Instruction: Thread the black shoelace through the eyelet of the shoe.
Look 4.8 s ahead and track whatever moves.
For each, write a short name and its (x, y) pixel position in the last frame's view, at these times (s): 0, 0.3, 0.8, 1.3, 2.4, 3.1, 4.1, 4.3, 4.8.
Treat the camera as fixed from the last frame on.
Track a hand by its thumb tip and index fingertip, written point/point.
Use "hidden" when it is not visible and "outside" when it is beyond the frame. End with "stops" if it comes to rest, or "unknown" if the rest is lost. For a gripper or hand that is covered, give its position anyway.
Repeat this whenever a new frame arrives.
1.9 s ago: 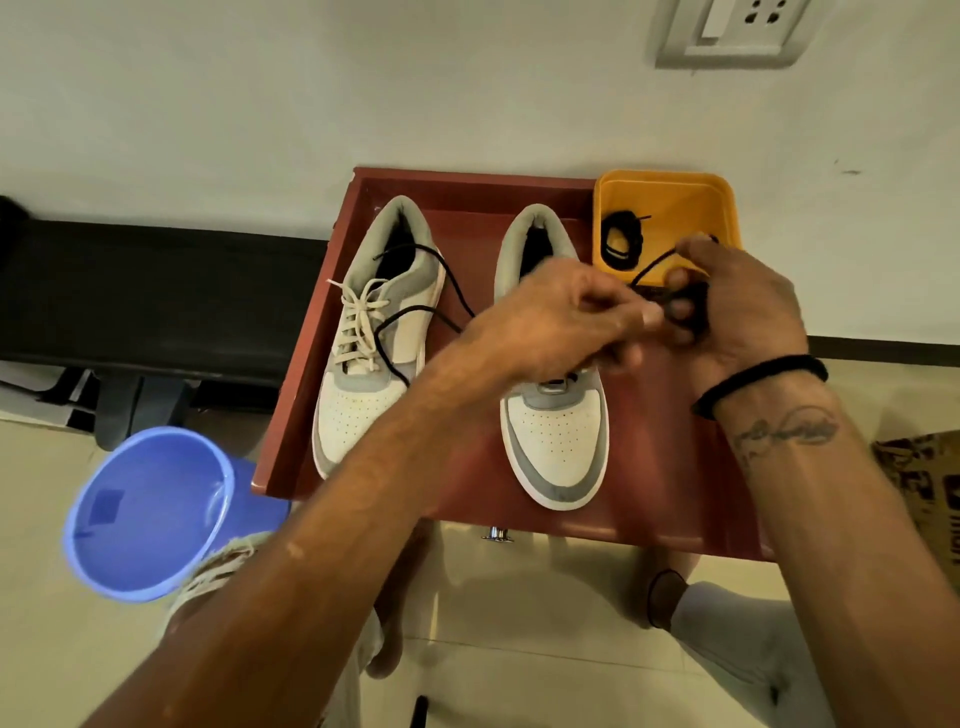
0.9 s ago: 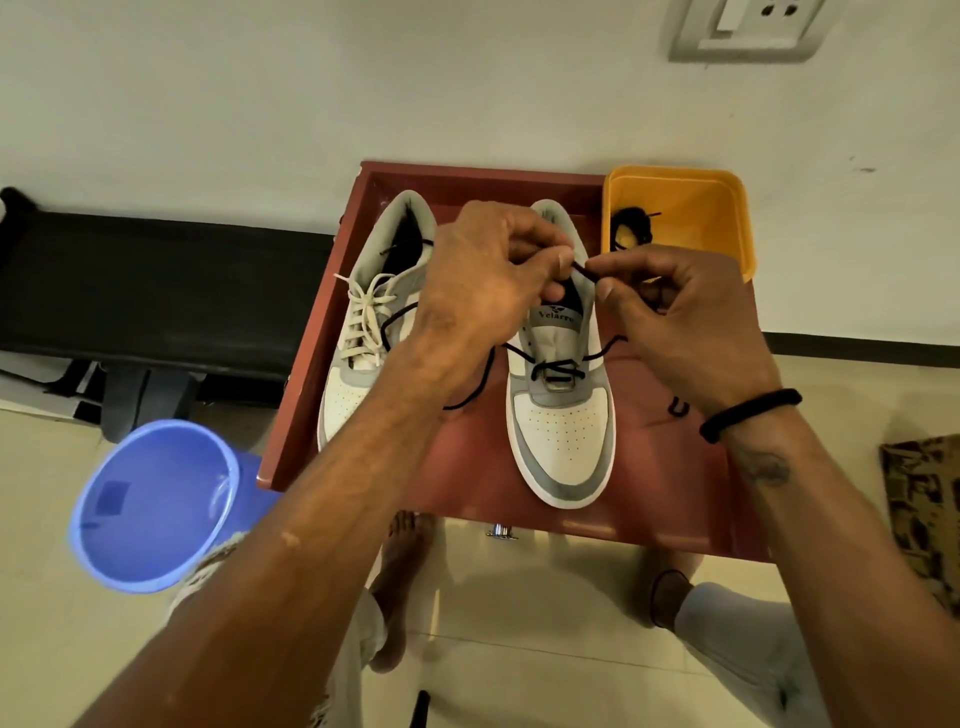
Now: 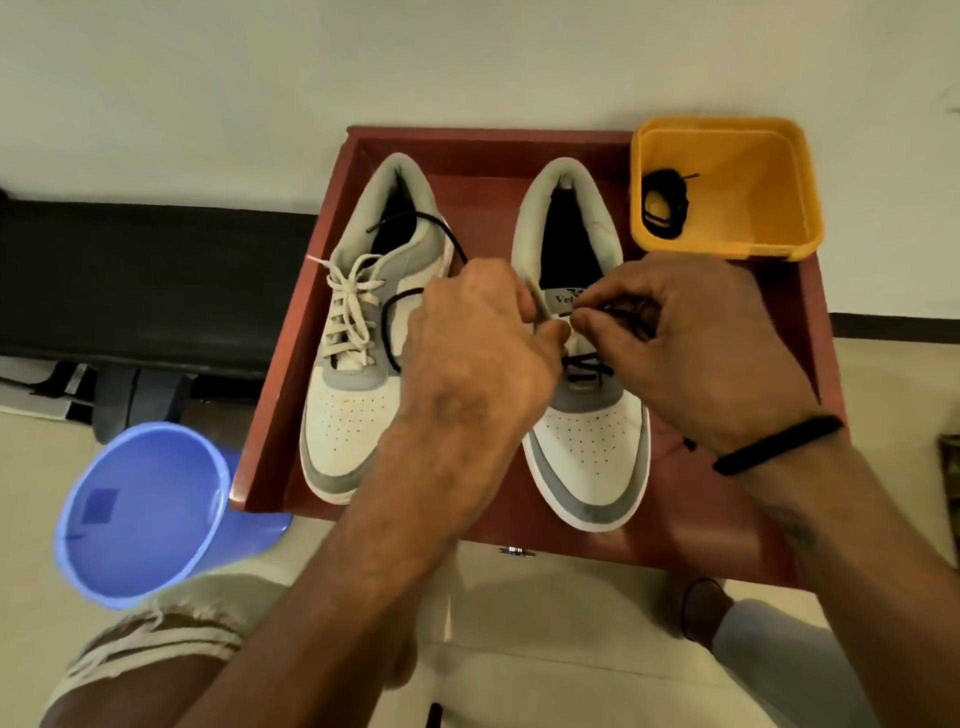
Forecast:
white and grey sneaker with black lace: (581, 357) (576, 354) (576, 352) (570, 343) (571, 345) (577, 343) (595, 591) (584, 564) (590, 578)
black shoelace: (585, 362) (584, 359) (589, 349) (563, 342) (541, 347) (561, 349) (491, 516) (480, 508) (501, 515)
left hand: (572, 324)/(533, 310) (566, 350)/(549, 341) (562, 342)/(544, 328) (527, 315)/(526, 310) (522, 289)/(506, 299) (546, 263)/(538, 240) (370, 403)/(338, 349) (325, 380)/(318, 354) (470, 468)/(463, 458)
right hand: (579, 307)/(573, 298) (571, 317)/(565, 313) (563, 336)/(567, 338) (552, 313)/(548, 316) (565, 344)/(580, 329) (560, 396)/(583, 328) (573, 647)/(627, 555) (570, 642)/(623, 543) (572, 645)/(613, 517)

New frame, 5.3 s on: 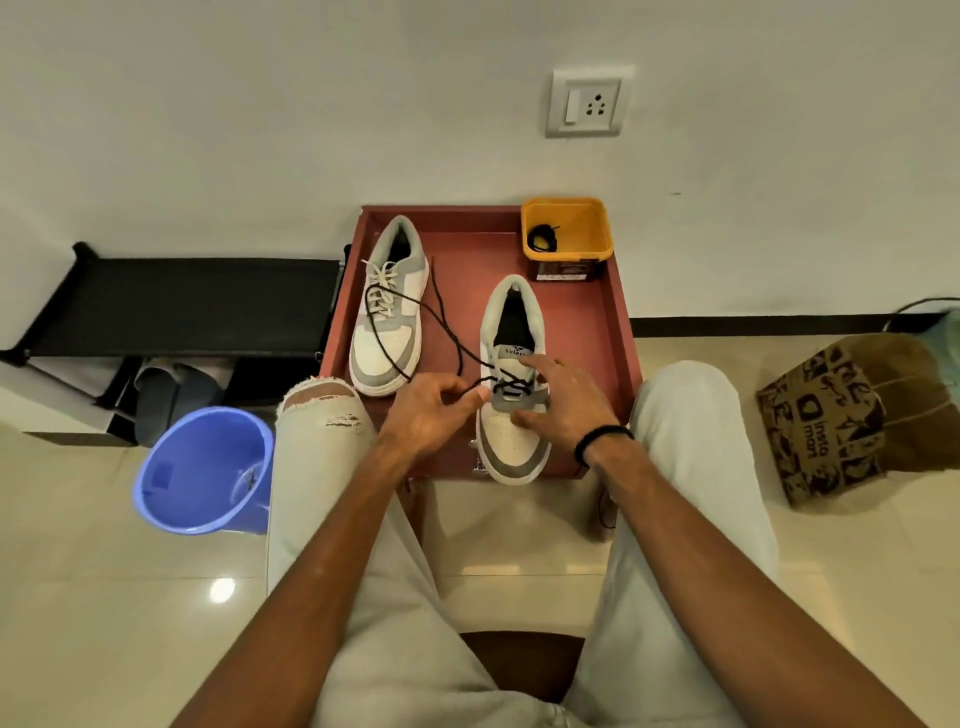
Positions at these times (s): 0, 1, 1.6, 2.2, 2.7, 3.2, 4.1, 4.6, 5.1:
black shoelace: (483, 375) (499, 364) (504, 376) (512, 390) (515, 385) (517, 385) (511, 381) (522, 375) (512, 378)
left hand: (487, 387)/(478, 405) (422, 345)/(417, 346) (474, 374)/(475, 372) (533, 402)/(522, 364) (516, 374)/(518, 361) (516, 368)/(516, 363) (527, 372)/(518, 367) (536, 390)/(487, 327) (470, 367)/(470, 377)
right hand: (511, 417)/(523, 357) (632, 352)/(634, 350) (567, 381)/(565, 377) (548, 397)/(541, 389) (538, 378)/(542, 376) (540, 379)/(540, 365) (540, 372)/(538, 370) (636, 329)/(639, 331) (565, 350)/(561, 353)

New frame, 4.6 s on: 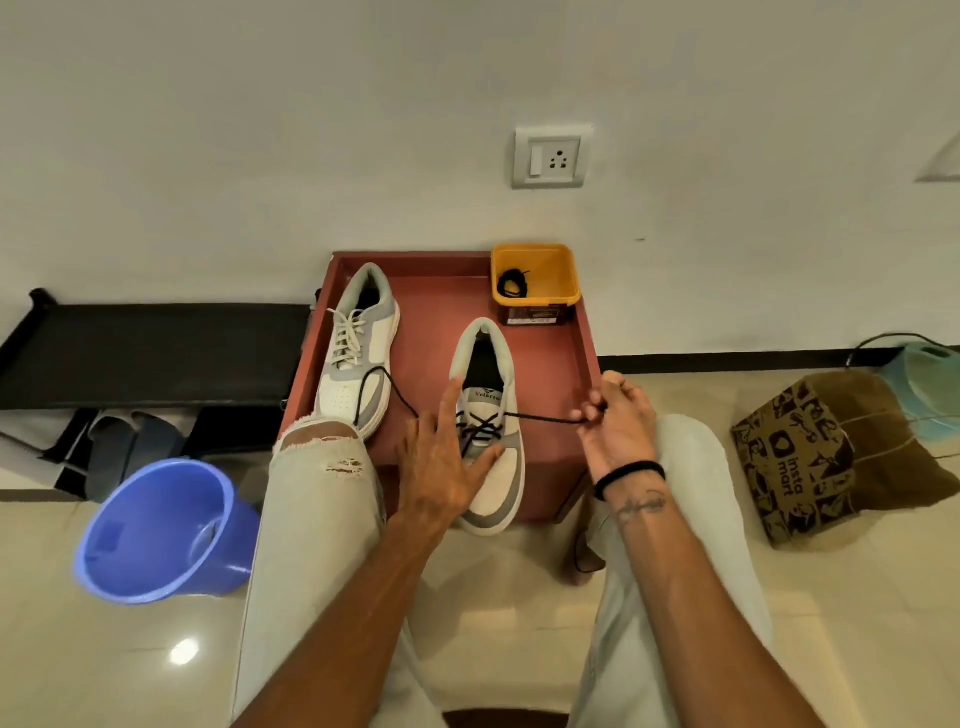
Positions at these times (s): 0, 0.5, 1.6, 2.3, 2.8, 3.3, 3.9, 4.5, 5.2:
left hand: (504, 442)/(454, 377) (436, 418)/(436, 428) (435, 408)/(431, 443) (417, 406)/(413, 418) (431, 405)/(420, 401) (472, 409)/(484, 421) (470, 432)/(472, 419) (502, 515)/(504, 497) (486, 564)/(493, 552)
right hand: (602, 377)/(605, 380) (532, 400)/(529, 402) (562, 390)/(560, 394) (654, 361)/(650, 365) (609, 361)/(612, 367) (447, 502)/(484, 505) (451, 455)/(469, 469) (550, 403)/(564, 387) (532, 392)/(534, 382)

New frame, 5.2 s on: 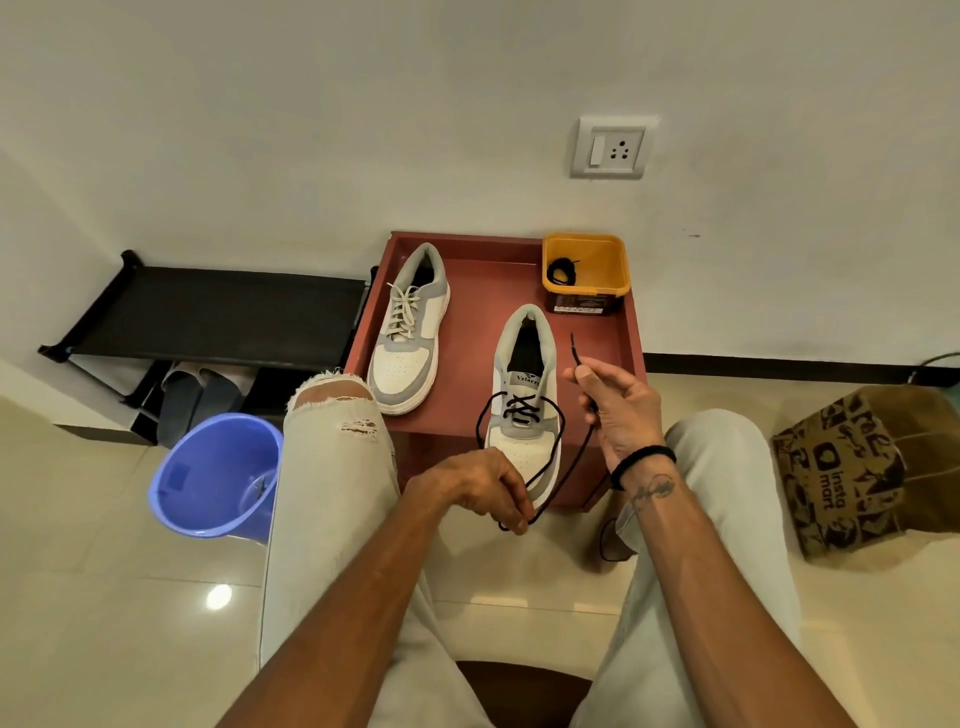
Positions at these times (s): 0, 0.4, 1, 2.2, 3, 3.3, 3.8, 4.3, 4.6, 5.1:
black shoelace: (533, 416) (528, 414) (519, 414) (518, 409) (512, 412) (515, 411) (521, 405) (526, 410) stops
left hand: (521, 530)/(528, 520) (497, 396)/(489, 396) (501, 399)/(497, 379) (498, 393)/(494, 378) (495, 395)/(492, 378) (499, 381)/(494, 379) (467, 359)/(463, 357) (500, 378)/(498, 376) (411, 355)/(416, 350) (499, 391)/(498, 381)
right hand: (578, 373)/(580, 365) (557, 379)/(553, 365) (529, 385)/(527, 380) (527, 383)/(524, 381) (517, 385)/(513, 384) (510, 385)/(508, 380) (521, 419)/(534, 381) (521, 424)/(541, 395) (521, 443)/(546, 396) (523, 452)/(542, 389)

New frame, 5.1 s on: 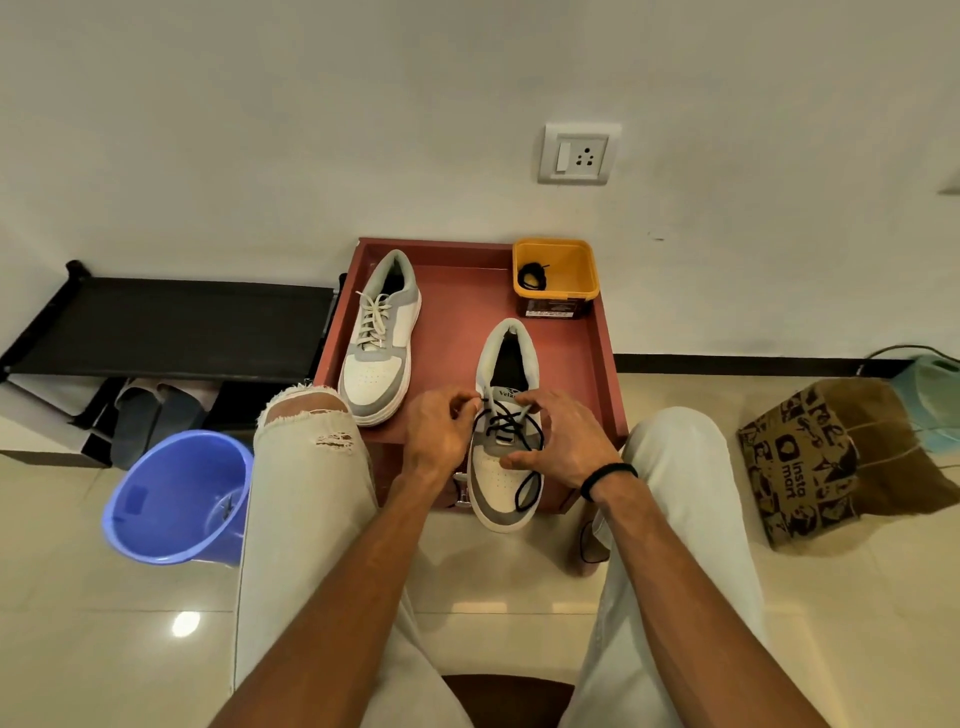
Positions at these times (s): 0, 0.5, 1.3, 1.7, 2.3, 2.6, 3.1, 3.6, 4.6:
left hand: (473, 399)/(472, 389) (460, 394)/(449, 370) (480, 405)/(477, 391) (416, 378)/(416, 377) (485, 410)/(473, 396) (493, 399)/(509, 388) (435, 402)/(441, 390) (470, 380)/(468, 373) (515, 390)/(515, 380)
right hand: (499, 460)/(517, 396) (504, 474)/(515, 397) (507, 462)/(517, 396) (504, 454)/(517, 394) (504, 430)/(520, 381) (478, 432)/(503, 399) (613, 358)/(611, 355) (549, 390)/(546, 384) (532, 390)/(527, 373)

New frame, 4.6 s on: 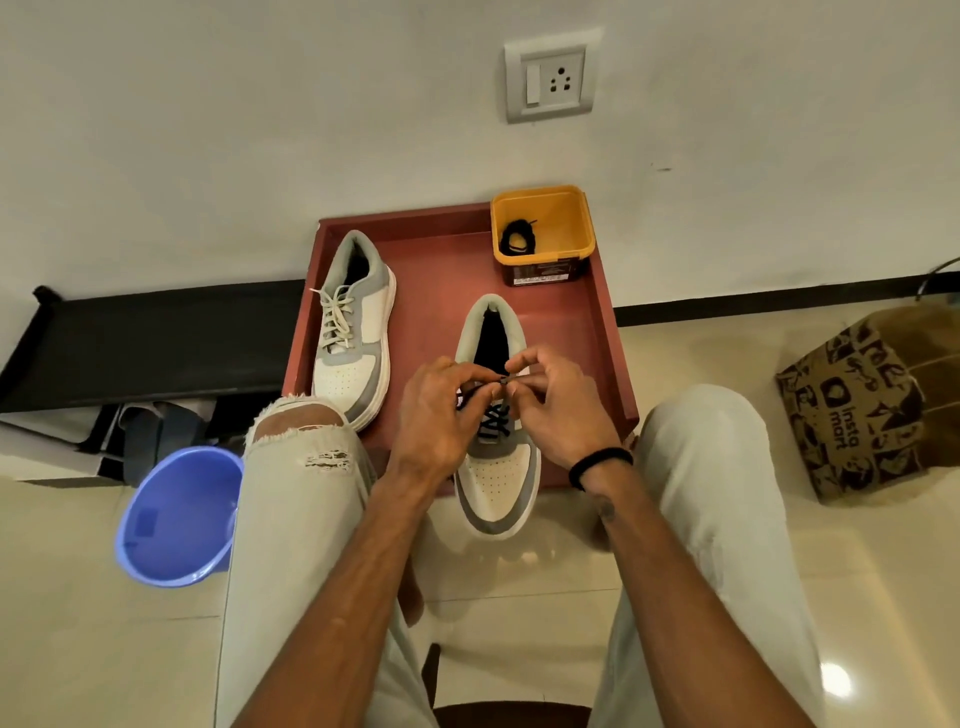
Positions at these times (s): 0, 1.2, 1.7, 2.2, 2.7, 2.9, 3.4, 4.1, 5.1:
white and grey sneaker with black lace: (495, 417) (495, 416) (492, 420) (494, 420) (486, 425) (485, 425) (463, 453) stops
left hand: (495, 385)/(495, 373) (484, 394)/(480, 383) (484, 398)/(485, 382) (498, 389)/(493, 377) (500, 432)/(455, 351) (500, 431)/(458, 380) (516, 419)/(519, 394) (478, 425)/(458, 395) (420, 387)/(426, 401)
right hand: (515, 383)/(507, 364) (511, 412)/(505, 368) (513, 411)/(506, 368) (516, 398)/(526, 351) (532, 389)/(533, 362) (546, 367)/(570, 343) (522, 412)/(521, 379) (537, 363)/(532, 364) (649, 331)/(629, 322)

